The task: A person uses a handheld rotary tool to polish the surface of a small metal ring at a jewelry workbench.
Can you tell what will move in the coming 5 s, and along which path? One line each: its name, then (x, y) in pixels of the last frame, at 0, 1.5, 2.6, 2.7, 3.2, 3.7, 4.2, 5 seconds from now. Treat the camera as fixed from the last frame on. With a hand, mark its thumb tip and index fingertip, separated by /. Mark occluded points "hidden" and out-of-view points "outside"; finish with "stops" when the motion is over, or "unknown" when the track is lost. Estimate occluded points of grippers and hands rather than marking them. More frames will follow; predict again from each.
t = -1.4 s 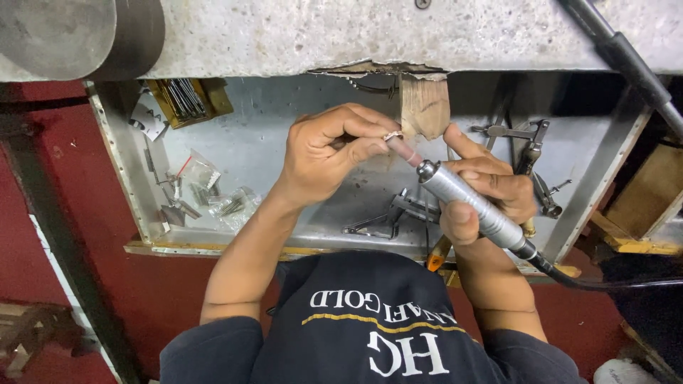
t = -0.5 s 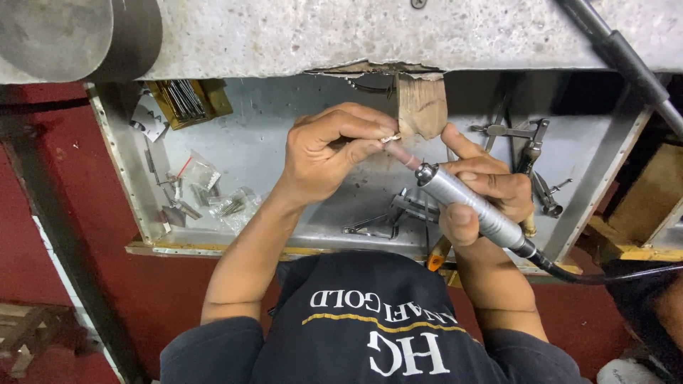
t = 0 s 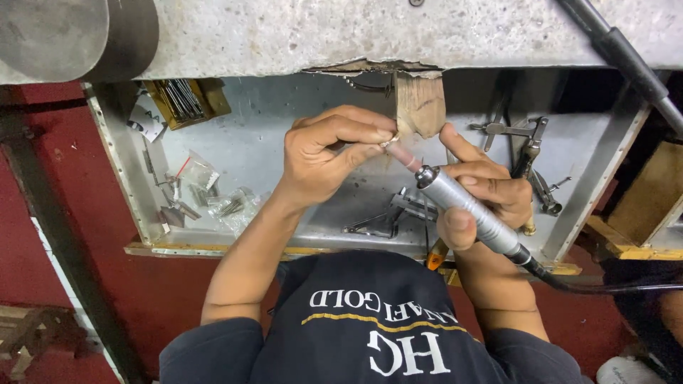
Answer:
silver rotary tool handpiece: (467, 210) (477, 207) (473, 204) (470, 206) (431, 212) (433, 214) (463, 218) (476, 212)
left hand: (384, 143)/(387, 135) (385, 148)/(388, 140) (387, 160)/(384, 148) (386, 162)/(379, 145) (383, 154)/(375, 144) (381, 153)/(375, 144) (380, 153)/(382, 153) (379, 160)/(377, 145)
right hand: (454, 213)/(467, 190) (468, 199)/(481, 182) (461, 197)/(477, 174) (459, 214)/(488, 182) (408, 210)/(437, 189) (409, 210)/(430, 190) (445, 208)/(450, 189) (470, 212)/(484, 187)

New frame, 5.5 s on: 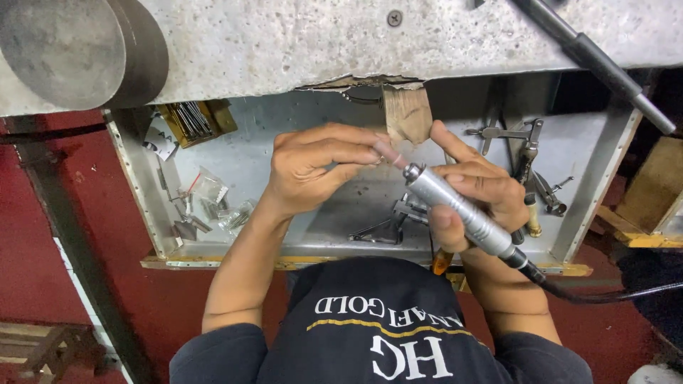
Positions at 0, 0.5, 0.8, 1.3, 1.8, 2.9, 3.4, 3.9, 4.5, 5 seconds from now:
silver rotary tool handpiece: (459, 210) (454, 208) (431, 218) (435, 216) (434, 217) (429, 221) (425, 221) (438, 211) (444, 228) (451, 219)
left hand: (373, 160)/(375, 157) (368, 163)/(366, 149) (375, 162)/(378, 155) (383, 164)/(380, 153) (381, 165)/(380, 159) (380, 163)/(377, 157) (378, 163)/(375, 157) (378, 164)/(376, 151) (384, 152)/(361, 142) (385, 147)/(360, 158)
right hand: (444, 208)/(452, 178) (457, 185)/(429, 187) (409, 226)/(430, 190) (404, 208)/(431, 184) (406, 213)/(431, 190) (406, 215)/(426, 190) (397, 216)/(422, 195) (411, 205)/(434, 186) (426, 226)/(432, 196) (429, 213)/(444, 188)

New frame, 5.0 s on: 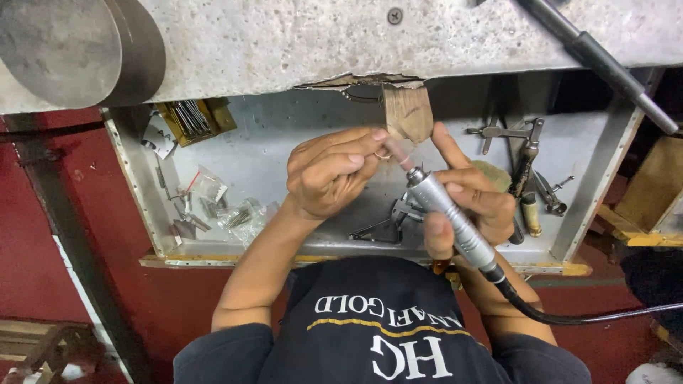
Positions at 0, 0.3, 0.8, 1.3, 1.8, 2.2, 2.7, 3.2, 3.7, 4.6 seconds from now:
small gold ring: (383, 154) (384, 152) (386, 152) (385, 144) (345, 151) (360, 148) (379, 156) stops
silver rotary tool handpiece: (451, 220) (443, 224) (436, 227) (427, 226) (480, 211) (486, 212) (471, 209) (469, 207) (467, 213) (471, 213)
left hand: (385, 148)/(360, 159) (381, 146)/(357, 157) (390, 148)/(361, 156) (386, 147)/(361, 121) (355, 164)/(343, 160) (366, 164)/(361, 153) (382, 167)/(386, 141) (383, 166)/(389, 146) (378, 170)/(379, 119) (379, 170)/(380, 95)
right hand: (429, 214)/(444, 189) (422, 218)/(438, 195) (414, 219)/(430, 196) (402, 212)/(426, 195) (471, 214)/(487, 188) (476, 218)/(479, 189) (445, 207)/(453, 184) (445, 206)/(451, 181) (448, 211)/(453, 189) (455, 212)/(461, 189)

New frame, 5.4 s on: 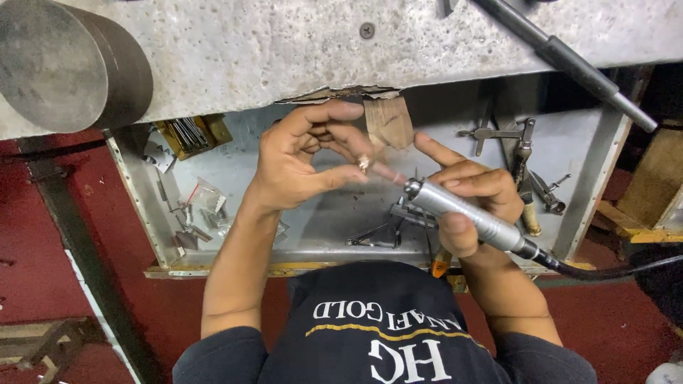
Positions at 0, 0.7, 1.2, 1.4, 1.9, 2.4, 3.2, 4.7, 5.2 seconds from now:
silver rotary tool handpiece: (464, 215) (448, 218) (443, 218) (463, 214) (443, 216) (447, 213) (452, 218) (455, 214) (457, 214)
left hand: (367, 182)/(357, 110) (361, 169)/(353, 108) (361, 170)/(351, 113) (365, 171)/(352, 111) (362, 169)/(348, 114) (357, 170)/(346, 118) (362, 168)/(348, 117) (358, 167)/(340, 120) (366, 181)/(371, 156)
right hand: (455, 218)/(457, 190) (434, 217)/(443, 196) (425, 214)/(432, 190) (455, 214)/(463, 190) (427, 218)/(437, 188) (429, 216)/(441, 189) (433, 221)/(437, 192) (448, 218)/(450, 187) (448, 216)/(452, 188)

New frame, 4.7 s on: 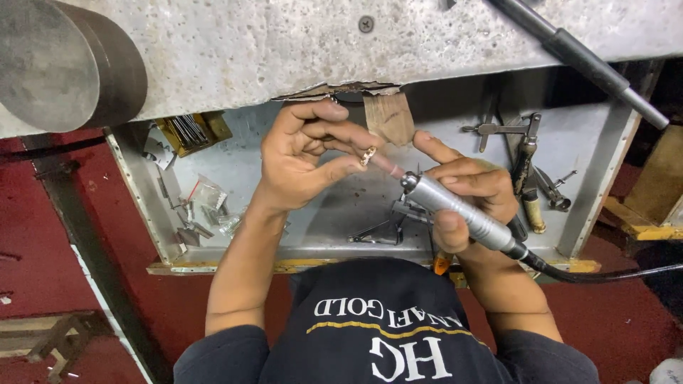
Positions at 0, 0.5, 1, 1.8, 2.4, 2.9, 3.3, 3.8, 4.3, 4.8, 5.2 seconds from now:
silver rotary tool handpiece: (458, 212) (460, 212) (451, 210) (460, 210) (446, 214) (448, 212) (445, 216) (448, 213) (448, 215) (445, 211) (440, 212)
left hand: (358, 164)/(340, 116) (366, 178)/(371, 153) (365, 168)/(356, 110) (361, 168)/(358, 125) (362, 175)/(348, 97) (363, 167)/(348, 97) (364, 168)/(349, 98) (364, 169)/(349, 99) (366, 170)/(352, 103) (363, 166)/(359, 105) (361, 165)/(353, 97)
right hand: (450, 216)/(453, 185) (451, 214)/(455, 185) (432, 210)/(445, 182) (444, 209)/(452, 184) (427, 213)/(426, 186) (432, 211)/(441, 189) (425, 217)/(440, 189) (429, 213)/(440, 187) (429, 215)/(437, 189) (427, 214)/(439, 187) (418, 215)/(423, 183)

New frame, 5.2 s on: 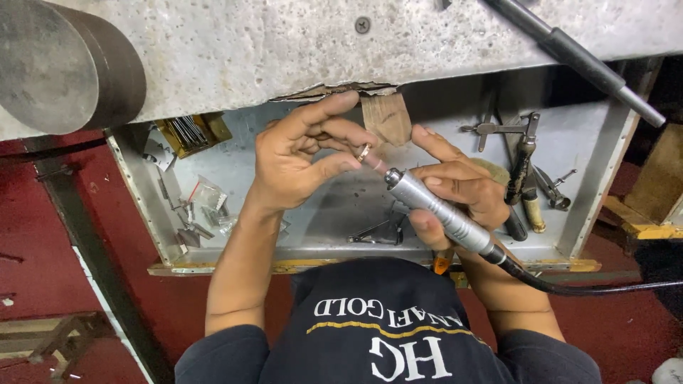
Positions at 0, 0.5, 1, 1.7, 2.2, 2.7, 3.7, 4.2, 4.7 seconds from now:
silver rotary tool handpiece: (439, 211) (440, 207) (464, 214) (441, 211) (439, 207) (448, 206) (460, 215) (453, 218) (461, 211)
left hand: (360, 164)/(351, 96) (361, 169)/(351, 100) (362, 166)/(349, 99) (358, 168)/(349, 102) (353, 167)/(343, 102) (361, 168)/(357, 117) (358, 167)/(364, 154) (359, 169)/(356, 125) (360, 167)/(360, 152)
right hand: (417, 214)/(422, 182) (422, 210)/(436, 185) (450, 216)/(457, 187) (423, 211)/(434, 184) (418, 209)/(431, 184) (427, 207)/(440, 182) (441, 216)/(449, 187) (435, 220)/(444, 195) (448, 214)/(456, 186)

